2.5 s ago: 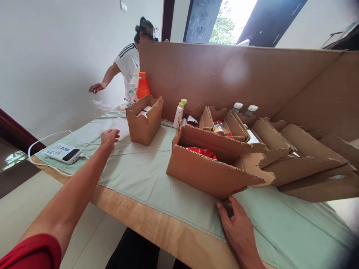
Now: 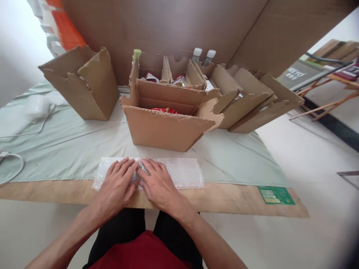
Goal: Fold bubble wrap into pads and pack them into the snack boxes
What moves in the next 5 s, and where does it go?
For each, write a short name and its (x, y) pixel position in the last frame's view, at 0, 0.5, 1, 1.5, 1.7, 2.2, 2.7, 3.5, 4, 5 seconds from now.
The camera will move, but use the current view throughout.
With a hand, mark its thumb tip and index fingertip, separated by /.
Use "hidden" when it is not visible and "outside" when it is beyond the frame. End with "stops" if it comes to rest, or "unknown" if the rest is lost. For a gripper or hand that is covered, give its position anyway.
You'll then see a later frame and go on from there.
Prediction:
bubble wrap strip: (150, 173) (152, 173) (141, 172) (138, 185) (124, 175) (115, 156) (115, 155) (106, 160) (112, 164) (127, 190)
left hand: (134, 178)/(140, 164) (139, 182)/(147, 171) (102, 172)/(98, 163) (91, 154)/(88, 152) (107, 129)/(105, 117) (99, 199)/(102, 173) (105, 175)/(102, 157) (104, 185)/(105, 173) (105, 180)/(105, 169) (121, 189)/(116, 164)
right hand: (145, 178)/(140, 167) (191, 176)/(187, 168) (182, 171)/(177, 164) (177, 194)/(173, 180) (142, 211)/(133, 192) (135, 179)/(129, 172) (135, 179)/(124, 175) (124, 181)/(116, 178) (122, 185)/(115, 177) (135, 199)/(133, 176)

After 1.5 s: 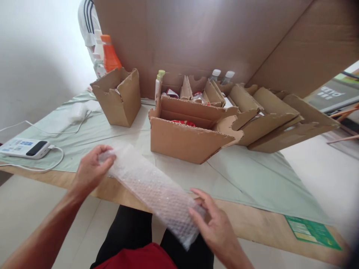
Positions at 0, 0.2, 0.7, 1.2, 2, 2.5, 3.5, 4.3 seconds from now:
bubble wrap strip: (153, 191) (140, 178) (136, 159) (135, 159) (126, 163) (131, 167) (144, 193) (244, 119)
left hand: (116, 155)/(113, 153) (130, 136)/(130, 125) (117, 197)/(123, 173) (124, 176)/(124, 159) (122, 185)/(125, 174) (123, 180)/(125, 170) (139, 191)/(134, 167) (162, 146)/(169, 142)
right hand: (189, 206)/(186, 192) (155, 216)/(147, 197) (153, 183)/(146, 177) (149, 185)/(139, 179) (140, 185)/(133, 181) (137, 188)/(133, 179) (150, 202)/(149, 181) (247, 118)/(244, 124)

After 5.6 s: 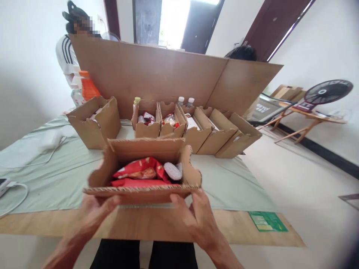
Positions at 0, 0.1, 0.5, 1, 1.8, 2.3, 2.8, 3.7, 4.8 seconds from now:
cardboard box with red snack bags: (146, 176) (131, 159) (155, 165) (111, 167) (104, 153) (98, 150) (100, 149) (122, 124) (122, 124)
cardboard box with white and purple packs: (96, 122) (96, 122) (96, 122) (96, 122) (96, 122) (96, 122) (96, 122) (96, 122) (128, 186)
bubble wrap strip: (173, 171) (163, 153) (180, 158) (137, 152) (117, 136) (116, 134) (114, 132) (126, 112) (126, 112)
left hand: (119, 186)/(112, 162) (112, 172)/(108, 159) (132, 183)/(115, 152) (101, 193)/(70, 178) (118, 197)/(91, 182) (114, 197)/(91, 182) (123, 195)/(102, 177) (113, 194)/(120, 186) (96, 209)/(97, 195)
right hand: (175, 187)/(170, 171) (168, 172)/(167, 158) (185, 185)/(184, 177) (141, 162)/(145, 148) (125, 155)/(126, 142) (115, 154)/(118, 133) (119, 150)/(120, 133) (121, 145)/(118, 139) (169, 197)/(170, 164)

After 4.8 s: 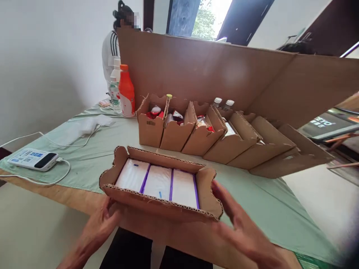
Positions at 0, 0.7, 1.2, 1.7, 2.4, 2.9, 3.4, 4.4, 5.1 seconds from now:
cardboard box with white and purple packs: (160, 191) (204, 160) stops
bubble wrap strip: (87, 127) (87, 127) (91, 122) (127, 165) (178, 200) (203, 215) (184, 206) (180, 205) (182, 207)
left hand: (124, 204)/(124, 188) (146, 162)/(149, 154) (92, 120)/(85, 119) (114, 168)/(124, 169) (172, 205)/(171, 171) (142, 199)/(142, 197) (152, 200)/(159, 181) (158, 221)/(166, 204) (137, 194)/(136, 194)
right hand: (205, 215)/(205, 176) (222, 189)/(226, 180) unknown

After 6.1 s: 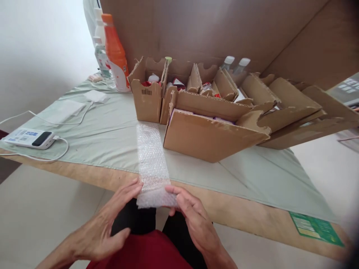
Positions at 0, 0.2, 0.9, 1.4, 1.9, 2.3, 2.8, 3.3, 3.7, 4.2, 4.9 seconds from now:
bubble wrap strip: (153, 168) (151, 160) (149, 162) (148, 159) (148, 159) (150, 164) (147, 167) (151, 184) (197, 196) (225, 175) (176, 169)
left hand: (129, 213)/(142, 187) (136, 180)/(139, 166) (141, 189)/(146, 179) (140, 187)/(142, 177) (141, 177)/(142, 166) (142, 173)/(144, 165) (138, 168)/(139, 160) (147, 185)/(140, 162) (177, 143)/(184, 118) (171, 145)/(178, 127) (160, 164)/(161, 135)
right hand: (176, 193)/(163, 190) (175, 181)/(170, 168) (163, 183)/(155, 181) (160, 183)/(153, 180) (158, 181)/(153, 175) (157, 181)/(154, 171) (157, 181)/(153, 170) (160, 196)/(160, 173) (209, 206)/(198, 194) (238, 184)/(231, 169) (192, 171)/(185, 172)

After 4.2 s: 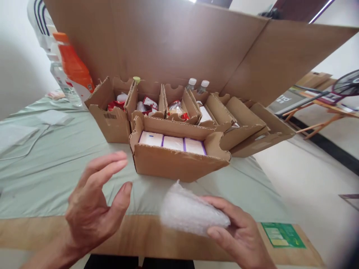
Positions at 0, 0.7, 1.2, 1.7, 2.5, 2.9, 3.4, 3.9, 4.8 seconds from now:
bubble wrap strip: (192, 211) (141, 210) (162, 216) (145, 214) (150, 206) (144, 205) (143, 209) (146, 205) (178, 147)
left hand: (128, 185)/(131, 167) (119, 208)/(121, 169) (105, 217)/(103, 217) (126, 205)/(130, 196) (140, 220)/(149, 205) (150, 228)/(155, 200) (114, 205)/(108, 202) (115, 207)/(114, 188) (157, 142)/(137, 154)
right hand: (204, 222)/(197, 201) (158, 210)/(151, 211) (224, 203)/(220, 202) (172, 216)/(170, 204) (160, 213)/(158, 193) (154, 215)/(150, 196) (184, 202)/(185, 207) (171, 204)/(174, 197) (210, 153)/(201, 157)

